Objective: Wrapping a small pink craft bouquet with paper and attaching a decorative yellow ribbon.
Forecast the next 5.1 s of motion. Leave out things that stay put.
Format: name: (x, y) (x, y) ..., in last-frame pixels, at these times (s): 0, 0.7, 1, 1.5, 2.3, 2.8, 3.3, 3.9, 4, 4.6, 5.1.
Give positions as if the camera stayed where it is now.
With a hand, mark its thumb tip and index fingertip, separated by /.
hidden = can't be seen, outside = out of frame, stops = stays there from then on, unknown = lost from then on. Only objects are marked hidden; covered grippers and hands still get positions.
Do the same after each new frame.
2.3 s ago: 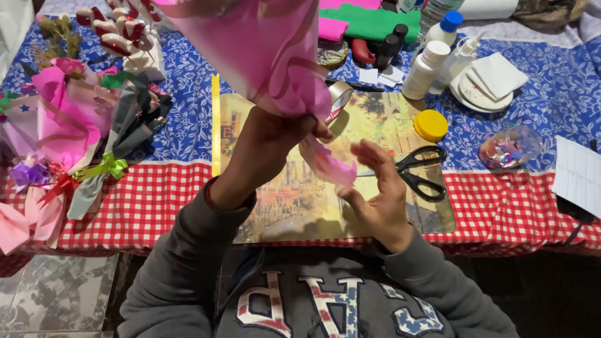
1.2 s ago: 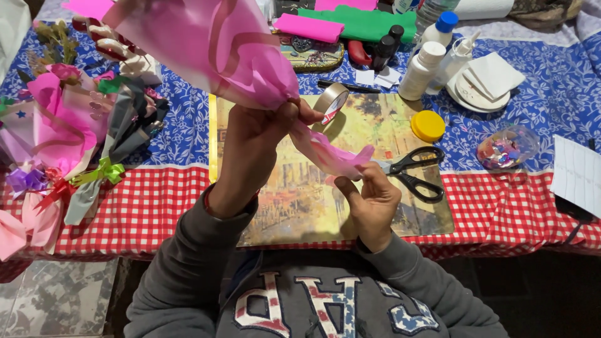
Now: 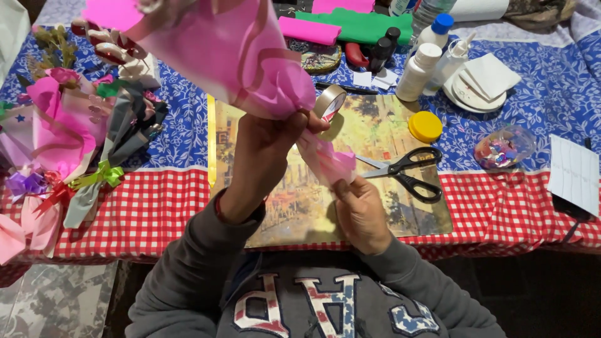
pink paper-wrapped flower bouquet: (255, 66) (272, 68) (278, 70) (289, 72) (301, 74) (257, 56) (258, 66) (275, 71) (274, 71) (282, 75) (255, 64)
left hand: (303, 117)/(312, 120) (311, 116)/(319, 116) (318, 114)/(323, 113) (319, 123)/(324, 125) (328, 123)/(335, 122) (297, 111)/(297, 104) (296, 126)/(298, 116) (304, 132)/(310, 126) (304, 131)/(317, 117) (305, 134)/(319, 116) (292, 123)/(300, 110)
right hand: (345, 186)/(338, 168) (339, 177)/(352, 174) (317, 159)/(334, 154) (322, 171)/(333, 170) (316, 153)/(324, 132) (346, 187)/(336, 159) (330, 188)/(323, 190) (322, 182)/(308, 161) (327, 173)/(309, 166) (316, 182)/(289, 175) (318, 206)/(307, 188)

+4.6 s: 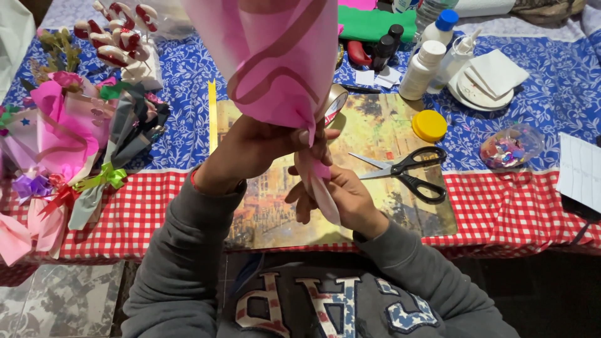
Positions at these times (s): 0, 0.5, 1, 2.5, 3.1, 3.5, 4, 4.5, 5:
pink paper-wrapped flower bouquet: (280, 73) (253, 63) (299, 68) (293, 83) (312, 83) (363, 109) (346, 92) (325, 151) (296, 178)
left hand: (303, 133)/(318, 114) (289, 122)/(298, 109) (315, 128)/(319, 100) (312, 136)/(336, 117) (320, 151)/(340, 136) (334, 175)/(351, 137) (337, 162)/(347, 149) (280, 208)/(298, 203) (269, 234)/(278, 225)
right hand: (317, 181)/(290, 174) (319, 205)/(309, 187) (307, 168)/(304, 153) (303, 198)/(286, 160) (322, 186)/(321, 185) (309, 188)/(313, 189) (310, 181)/(308, 177) (327, 207)/(315, 166) (322, 158)/(295, 135)

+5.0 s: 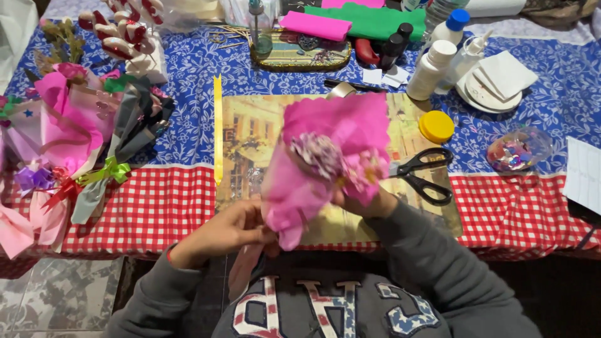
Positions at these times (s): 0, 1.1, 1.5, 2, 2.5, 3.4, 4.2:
pink paper-wrapped flower bouquet: (305, 183) (276, 165) (284, 172) (290, 164) stops
yellow pull-bow ribbon: (218, 130) (218, 130) (218, 130) (218, 130) (218, 130) (216, 132) (339, 98)
left hand: (274, 235)/(283, 227) (266, 222)/(258, 220) (270, 227)/(254, 228) (260, 229)/(244, 227) (224, 182)/(217, 185) (220, 124)/(203, 120) (319, 109)/(310, 112)
right hand: (330, 162)/(303, 137) (322, 164)/(317, 162) (345, 181)/(328, 179) (361, 186)/(341, 181) (365, 183)/(345, 176) (375, 151)/(363, 154) (363, 102)/(356, 87)

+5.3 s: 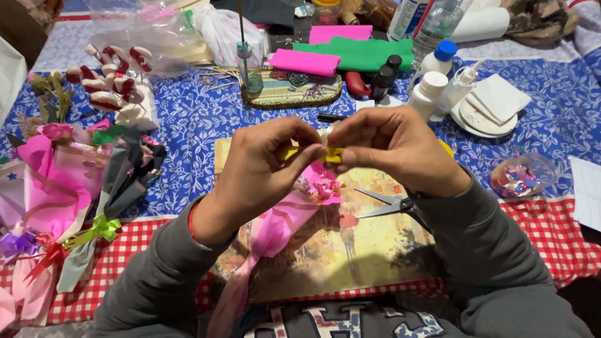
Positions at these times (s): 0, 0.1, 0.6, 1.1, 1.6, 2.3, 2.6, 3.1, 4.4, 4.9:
yellow pull-bow ribbon: (315, 153) (313, 152) (310, 162) (311, 152) (317, 153) (319, 150) (319, 150) (319, 151) (330, 162) (327, 160)
left hand: (321, 149)/(316, 144) (324, 149)/(317, 143) (338, 177)/(334, 153) (329, 163)/(328, 143) (332, 167)/(332, 144) (333, 164)/(332, 141) (336, 165)/(333, 142) (335, 167)/(336, 141) (322, 170)/(314, 160) (326, 160)/(321, 153)
right hand: (345, 162)/(330, 142) (344, 149)/(331, 134) (344, 150)/(360, 133) (344, 146)/(358, 129) (345, 150)/(356, 129) (348, 146)/(347, 130) (347, 148)/(348, 132) (348, 148)/(357, 131) (351, 166)/(352, 145) (339, 162)/(332, 145)

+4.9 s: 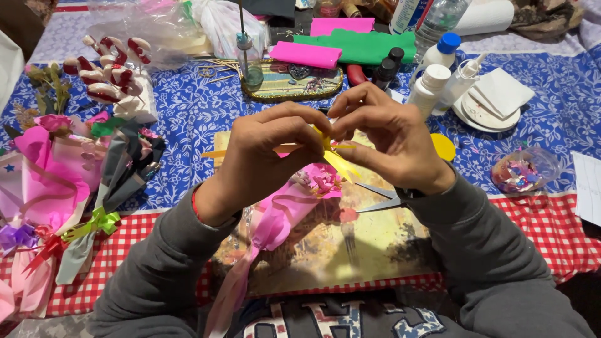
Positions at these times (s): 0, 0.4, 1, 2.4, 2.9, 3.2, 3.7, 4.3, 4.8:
yellow pull-bow ribbon: (327, 150) (329, 150) (336, 153) (311, 167) (310, 163) (313, 168) (310, 154) (312, 151) (313, 147)
left hand: (325, 151)/(321, 144) (325, 148)/(318, 141) (323, 149)/(323, 142) (303, 149)/(312, 158) (306, 163)/(316, 155) (315, 177)/(328, 166) (313, 162)/(322, 143) (314, 158)/(314, 132) (309, 120)/(322, 134)
right hand: (339, 153)/(332, 136) (331, 163)/(335, 137) (329, 138)/(336, 131) (436, 36)/(442, 46) (431, 51)/(437, 58) (345, 142)/(330, 115) (329, 157)/(325, 155) (330, 151)/(326, 148) (332, 137)/(338, 134)

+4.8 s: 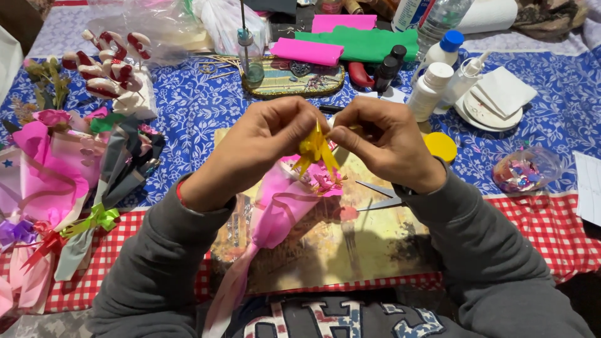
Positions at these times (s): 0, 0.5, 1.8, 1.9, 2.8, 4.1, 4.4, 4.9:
yellow pull-bow ribbon: (316, 146) (327, 148) (323, 128) (324, 128) (340, 142) (322, 168) (316, 178) (313, 180)
left hand: (312, 119)/(325, 132) (330, 144)/(332, 125) (319, 129)/(322, 110) (318, 132)/(324, 114) (324, 153)/(335, 162) (316, 156)/(332, 149) (311, 159)/(325, 159) (309, 168)/(324, 159)
right hand: (334, 135)/(340, 133) (341, 136)/(335, 129) (340, 138)/(341, 122) (347, 137)/(344, 120) (361, 136)/(360, 134) (326, 159)/(323, 143) (331, 168)/(317, 150) (328, 172)/(317, 154)

